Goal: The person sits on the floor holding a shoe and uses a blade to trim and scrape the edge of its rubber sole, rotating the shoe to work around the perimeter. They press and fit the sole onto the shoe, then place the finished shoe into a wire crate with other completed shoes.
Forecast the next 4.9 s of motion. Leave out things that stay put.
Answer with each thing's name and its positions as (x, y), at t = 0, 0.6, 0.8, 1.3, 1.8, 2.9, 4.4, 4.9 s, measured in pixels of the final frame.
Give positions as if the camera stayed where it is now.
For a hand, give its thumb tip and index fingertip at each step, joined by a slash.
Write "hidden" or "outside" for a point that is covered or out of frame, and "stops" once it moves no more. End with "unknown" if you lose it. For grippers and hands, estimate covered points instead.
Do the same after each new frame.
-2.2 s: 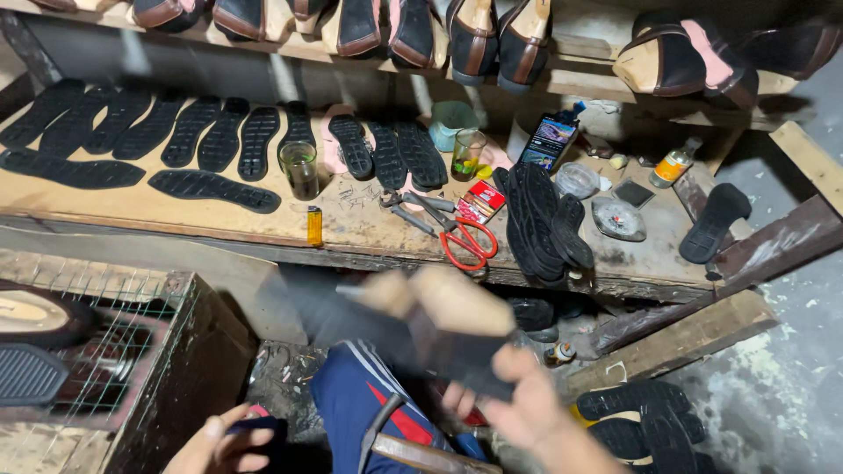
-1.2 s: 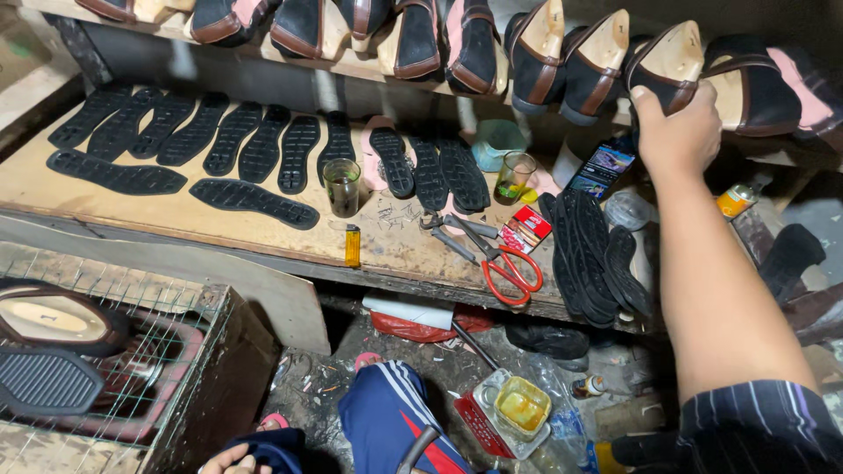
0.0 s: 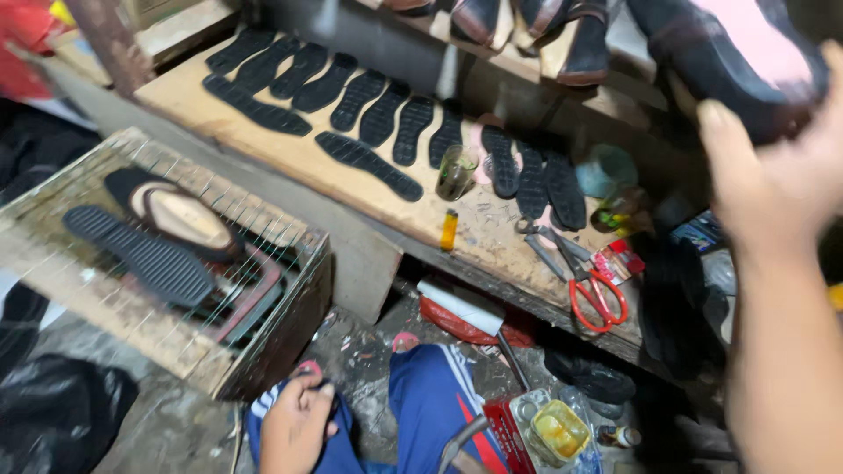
black strap shoe with pink underside on a last: (738, 59) (333, 402) (311, 407) (297, 412) (336, 406) (409, 412) (201, 420) (230, 405)
cobbler's hammer with wooden handle: (464, 450) (477, 458) (484, 451) (574, 253) (572, 248) (589, 274) stops
black strap shoe on a wooden last: (177, 215) (177, 215) (177, 215) (177, 215) (177, 215) (177, 215) (162, 192) (158, 199)
left hand: (334, 383)/(330, 375) (334, 413)/(313, 358) (313, 445)/(291, 363) (283, 449)/(280, 366) (339, 451)/(315, 373) (245, 266)/(198, 264) (135, 457)/(174, 410) (172, 450)/(201, 404)
right hand: (710, 135)/(795, 64) outside/(476, 440) outside/(486, 448) (557, 264)/(576, 247) (558, 257)/(571, 236) (470, 452)/(417, 411) (190, 246)/(184, 187) (188, 247)/(181, 188)

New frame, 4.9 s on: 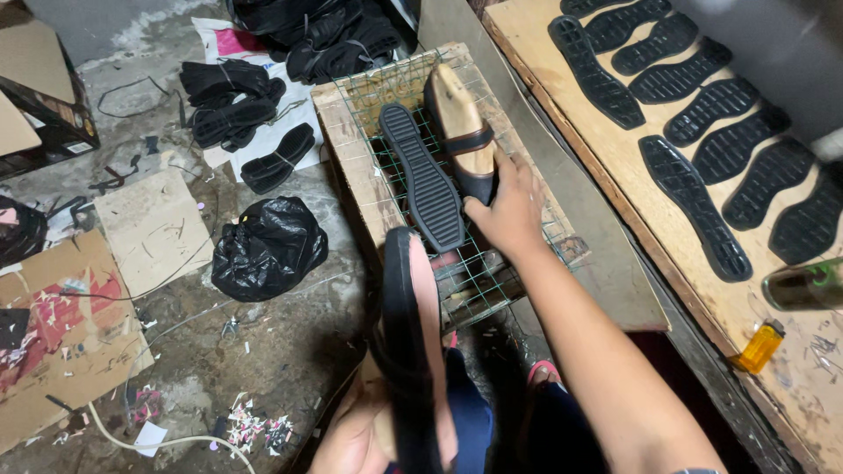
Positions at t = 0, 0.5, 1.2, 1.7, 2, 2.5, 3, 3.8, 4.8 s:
black strap shoe with pink underside on a last: (411, 353) (449, 310) (452, 285) stops
black ribbed rubber sole: hidden hidden hidden hidden outside outside outside (583, 399) (633, 308)
left hand: (375, 385)/(407, 352) (466, 349)/(460, 327) (484, 359)/(470, 344) (526, 431)/(511, 385) (533, 435)/(490, 399) (530, 435)/(502, 384) (503, 425)/(479, 393) (637, 449)/(649, 456) (438, 198)/(400, 142)
right hand: (467, 196)/(499, 137) (525, 334)/(512, 311) (539, 286)/(497, 300) outside outside outside outside outside (734, 395)/(681, 338)

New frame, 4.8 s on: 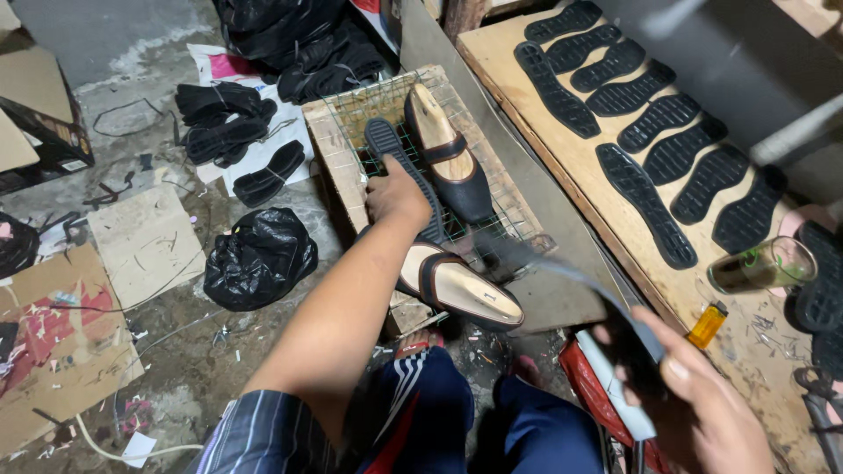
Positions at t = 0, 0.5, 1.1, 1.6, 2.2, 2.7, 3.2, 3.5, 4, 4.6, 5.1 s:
black strap shoe with pink underside on a last: (448, 283) (448, 283) (448, 283) (448, 283) (448, 283) (448, 283) (436, 278) (436, 280) (439, 423) (404, 419) (420, 443)
black ribbed rubber sole: (402, 174) (403, 179) (410, 182) (218, 100) (147, 298) (189, 343) (606, 450) outside outside outside outside
black ribbed rubber sole: (586, 292) (522, 221) (562, 217) (392, 120) (397, 166) (393, 165) (401, 178) stops
left hand: (418, 205)/(382, 154) (424, 167)/(386, 158) (395, 148)/(380, 99) (217, 104)/(159, 81) (108, 312)/(84, 312) (146, 341)/(136, 312) (379, 239)/(360, 241) (398, 238)/(377, 233) (398, 365)/(399, 318) (342, 332)/(359, 303) (407, 413)/(425, 342)
right hand: (672, 364)/(632, 321) (588, 266)/(540, 250) (606, 300)/(563, 277) (431, 184)/(428, 161) (413, 231)/(429, 207) (410, 227)/(425, 209) outside/(612, 452) outside outside outside outside

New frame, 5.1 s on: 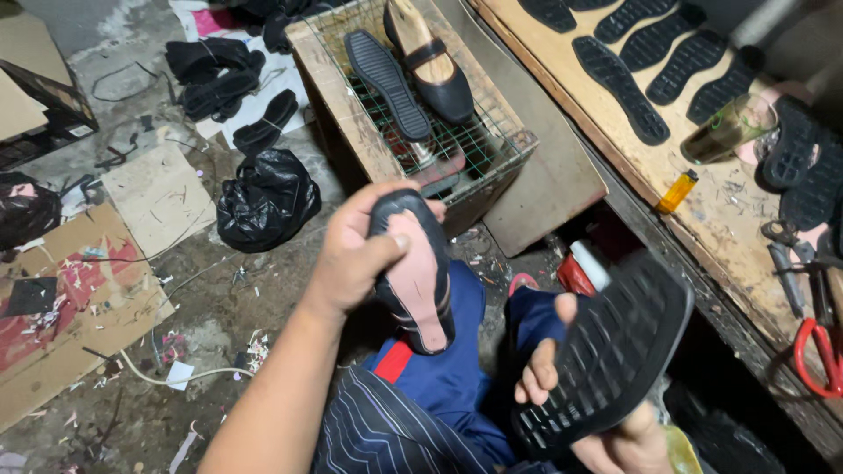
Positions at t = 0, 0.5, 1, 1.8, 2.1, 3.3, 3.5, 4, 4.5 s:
black strap shoe with pink underside on a last: (414, 273) (427, 283) (438, 285) (445, 298) (445, 299) (437, 308) (413, 279) (400, 274) (385, 276)
black ribbed rubber sole: (609, 355) (494, 354) (454, 322) (448, 317) (448, 318) (443, 322) (420, 263) (405, 259) (389, 261)
left hand: (398, 239)/(410, 187) (413, 252)/(438, 216) (455, 299)/(456, 228) (449, 280)/(457, 229) (450, 279)/(458, 231) (433, 266)/(439, 241) (383, 189)/(394, 188) (345, 183)/(357, 188) (355, 216)/(357, 208)
right hand: (620, 389)/(554, 339) (518, 376)/(518, 339) (472, 327)/(475, 302) (472, 323)/(471, 297) (472, 323)/(472, 297) (458, 333)/(459, 295) (453, 354)/(456, 275) (448, 334)/(449, 280) (433, 341)/(440, 280)

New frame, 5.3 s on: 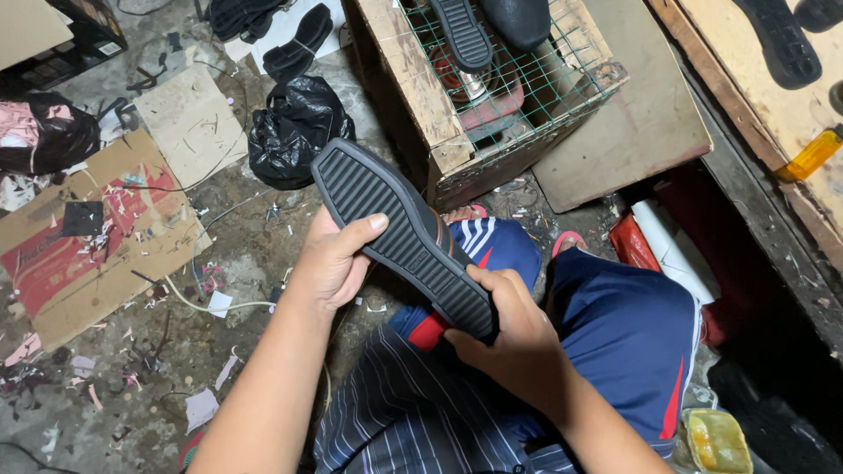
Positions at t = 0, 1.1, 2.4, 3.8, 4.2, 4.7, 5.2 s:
black strap shoe with pink underside on a last: (415, 234) (614, 364) (560, 369) (584, 358) stops
black ribbed rubber sole: (399, 240) (632, 398) (567, 409) (585, 399) (582, 400) (579, 399) (585, 392)
left hand: (382, 221)/(379, 185) (524, 410)/(518, 387) (612, 290)/(639, 307) (609, 418)/(644, 301) (603, 420)/(633, 314) (596, 424)/(635, 360) (606, 413)/(641, 347)
right hand: (452, 338)/(470, 270) (739, 400)/(746, 370) (621, 405)/(644, 368) (612, 412)/(634, 381) (597, 417)/(632, 389) (594, 420)/(618, 389) (601, 416)/(636, 375)

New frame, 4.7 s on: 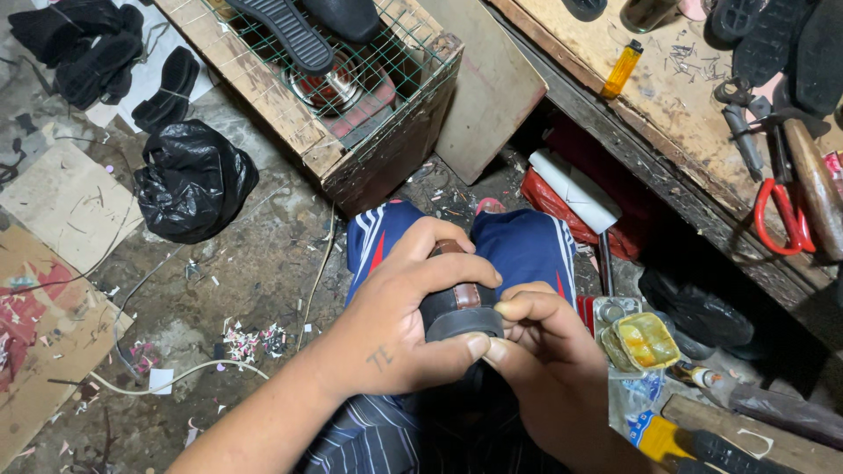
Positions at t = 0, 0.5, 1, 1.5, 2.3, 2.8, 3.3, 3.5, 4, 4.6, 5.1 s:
black strap shoe with pink underside on a last: (458, 300) (451, 302) (424, 284) (419, 283) (424, 286) (423, 286) (437, 271) (439, 270) (439, 270) (441, 280) (437, 282)
black ribbed rubber sole: (464, 336) (458, 326) (433, 308) (425, 309) (432, 311) (436, 309) (443, 296) (443, 295) (443, 299) stops
left hand: (473, 351)/(489, 283) (470, 336)/(479, 268) (424, 320)/(425, 255) (423, 325)/(424, 264) (362, 319)/(372, 277) (380, 310)/(378, 273) (387, 300)/(380, 263) (388, 299)/(380, 262) (387, 301)/(379, 265) (394, 314)/(391, 266) (400, 313)/(389, 271)
right hand: (490, 350)/(500, 315) (488, 343)/(502, 296) (442, 324)/(451, 285) (440, 323)/(452, 290) (405, 330)/(414, 282) (395, 312)/(409, 286) (448, 302)/(455, 263) (448, 302)/(456, 278) (445, 293)/(463, 270) (425, 303)/(428, 282) (424, 303)/(433, 273)

